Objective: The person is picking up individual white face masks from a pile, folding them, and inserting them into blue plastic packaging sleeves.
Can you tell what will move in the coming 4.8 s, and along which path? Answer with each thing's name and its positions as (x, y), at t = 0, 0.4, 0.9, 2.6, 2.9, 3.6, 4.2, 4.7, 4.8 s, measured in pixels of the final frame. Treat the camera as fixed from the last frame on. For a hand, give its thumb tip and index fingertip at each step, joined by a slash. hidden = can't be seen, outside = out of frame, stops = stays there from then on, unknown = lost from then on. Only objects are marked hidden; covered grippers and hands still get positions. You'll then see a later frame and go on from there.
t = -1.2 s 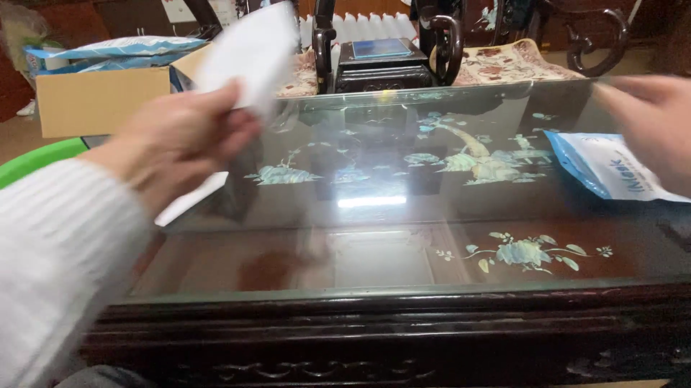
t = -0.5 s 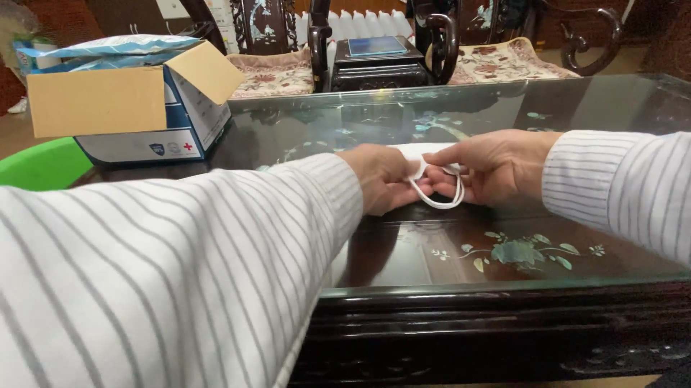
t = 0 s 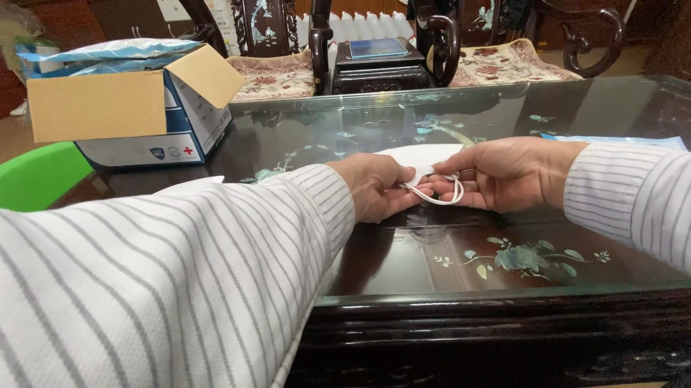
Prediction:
white folded face mask: (423, 160) (423, 142) (432, 173) (440, 168) hidden hidden hidden hidden hidden
white folded face mask: (190, 185) (190, 185) (190, 185) (190, 185) (190, 185) (190, 185) (190, 185) (185, 202) (181, 203)
blue and white plastic mask sleeve: (618, 143) (618, 143) (618, 143) (466, 183) (473, 185) (472, 187) (605, 167) (624, 165) (622, 165)
left hand: (412, 172)/(409, 182) (410, 177)/(417, 179) (410, 146)/(411, 152) (439, 150)/(453, 152) (452, 201)/(456, 188) (442, 166)/(427, 174) (370, 169)/(398, 182) (180, 214)/(125, 208) (177, 216)/(137, 193)
right hand: (434, 170)/(430, 175) (449, 168)/(432, 174) (438, 167)/(448, 162) (469, 151)/(468, 144) (475, 155)/(479, 134) (460, 167)/(460, 152) (613, 154)/(619, 172) (635, 150)/(639, 151) (633, 152)/(640, 145)

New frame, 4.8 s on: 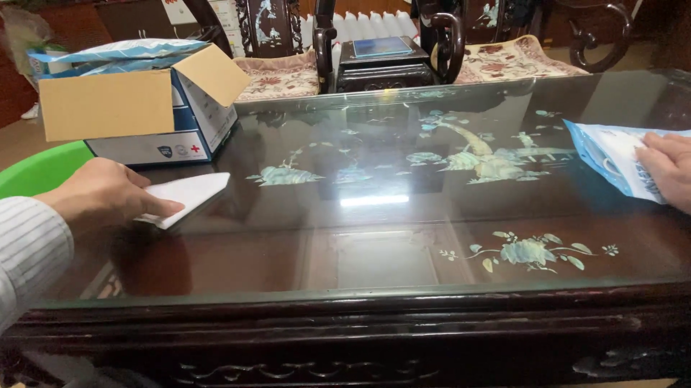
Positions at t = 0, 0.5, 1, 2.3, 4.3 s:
white folded face mask: (186, 197) (391, 108) (426, 161) (426, 169) hidden
blue and white plastic mask sleeve: (626, 160) (616, 184) (616, 184) (609, 153) (448, 178)
left hand: (182, 212)/(143, 190) (371, 102)/(365, 115) (415, 161)/(416, 172) (409, 166)/(417, 164) (421, 164)/(405, 164)
right hand: (638, 146)/(644, 139) (509, 40)/(468, 97) (442, 164)/(439, 170) (584, 156)/(628, 141) (453, 165)/(452, 159)

